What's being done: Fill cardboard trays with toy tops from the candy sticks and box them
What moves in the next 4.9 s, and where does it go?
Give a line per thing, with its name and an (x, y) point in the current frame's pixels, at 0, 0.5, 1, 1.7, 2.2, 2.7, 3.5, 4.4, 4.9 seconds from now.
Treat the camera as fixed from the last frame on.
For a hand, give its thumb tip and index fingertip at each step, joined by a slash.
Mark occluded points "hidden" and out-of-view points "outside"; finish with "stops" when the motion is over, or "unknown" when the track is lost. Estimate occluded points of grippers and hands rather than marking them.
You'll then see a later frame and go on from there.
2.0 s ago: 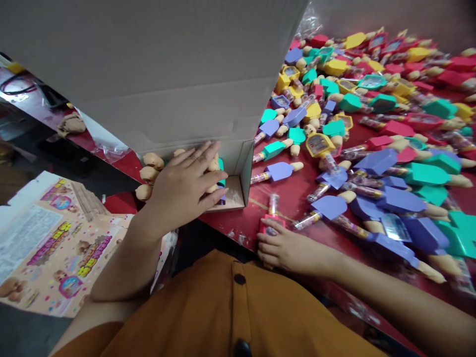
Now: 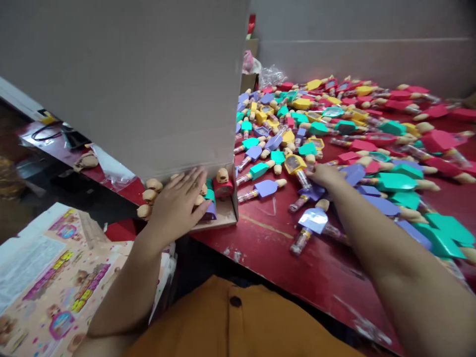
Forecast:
red shovel-shaped candy stick toy: hidden hidden hidden (227, 201) (223, 188) stops
red shovel-shaped candy stick toy: hidden hidden hidden hidden hidden hidden (268, 227) (231, 195) (225, 198)

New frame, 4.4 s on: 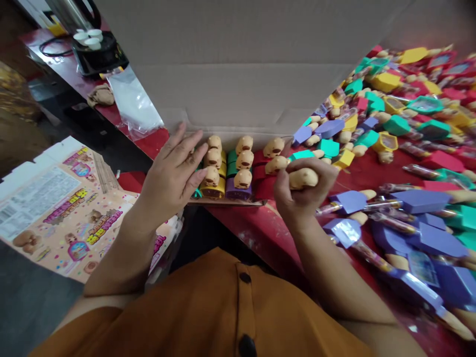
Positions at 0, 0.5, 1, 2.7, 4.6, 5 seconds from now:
red shovel-shaped candy stick toy: (286, 184) (271, 184) hidden hidden hidden hidden
printed cardboard display box with lid: (231, 124) (231, 124) (271, 270) (296, 200) stops
clear plastic bag: hidden hidden hidden (131, 85) hidden (162, 5)
left hand: (205, 173)/(214, 148) (205, 175)/(213, 147) (138, 168)/(175, 188) (207, 194)/(218, 190) unknown
right hand: (281, 170)/(293, 171) (267, 174)/(276, 170) (393, 239)/(295, 208) unknown

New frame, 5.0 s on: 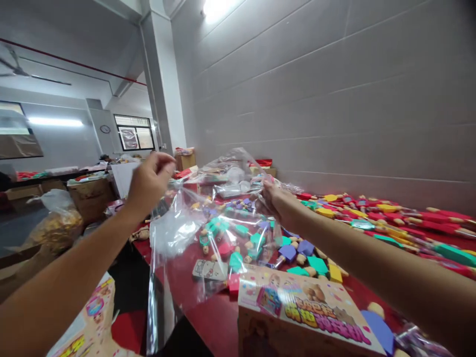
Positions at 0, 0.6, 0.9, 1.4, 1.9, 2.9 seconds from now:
clear plastic bag: (212, 223) (248, 246) (238, 262) (230, 248) (221, 248) (328, 170)
left hand: (178, 170)/(180, 171) (261, 218)/(240, 234) (249, 206)/(257, 214) (237, 218)/(240, 226) (253, 201)/(248, 209) (256, 216)/(256, 217)

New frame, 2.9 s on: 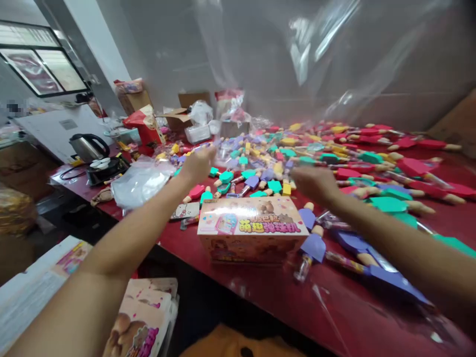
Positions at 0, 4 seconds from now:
clear plastic bag: (290, 69) (252, 228)
left hand: (212, 156)/(214, 156) (215, 241)/(222, 235)
right hand: (290, 178)/(297, 186) (300, 258)/(275, 238)

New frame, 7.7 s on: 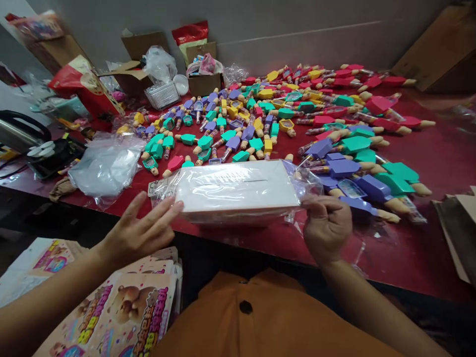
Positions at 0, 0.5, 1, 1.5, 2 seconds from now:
clear plastic bag: (242, 190) (256, 187) (253, 187) (253, 188) (237, 196)
left hand: (169, 221)/(166, 229) (139, 224)/(156, 205) (219, 206)/(227, 199) unknown
right hand: (312, 199)/(310, 207) (313, 188)/(304, 194) (343, 188)/(351, 200) (327, 205)/(318, 196) (318, 211)/(316, 192)

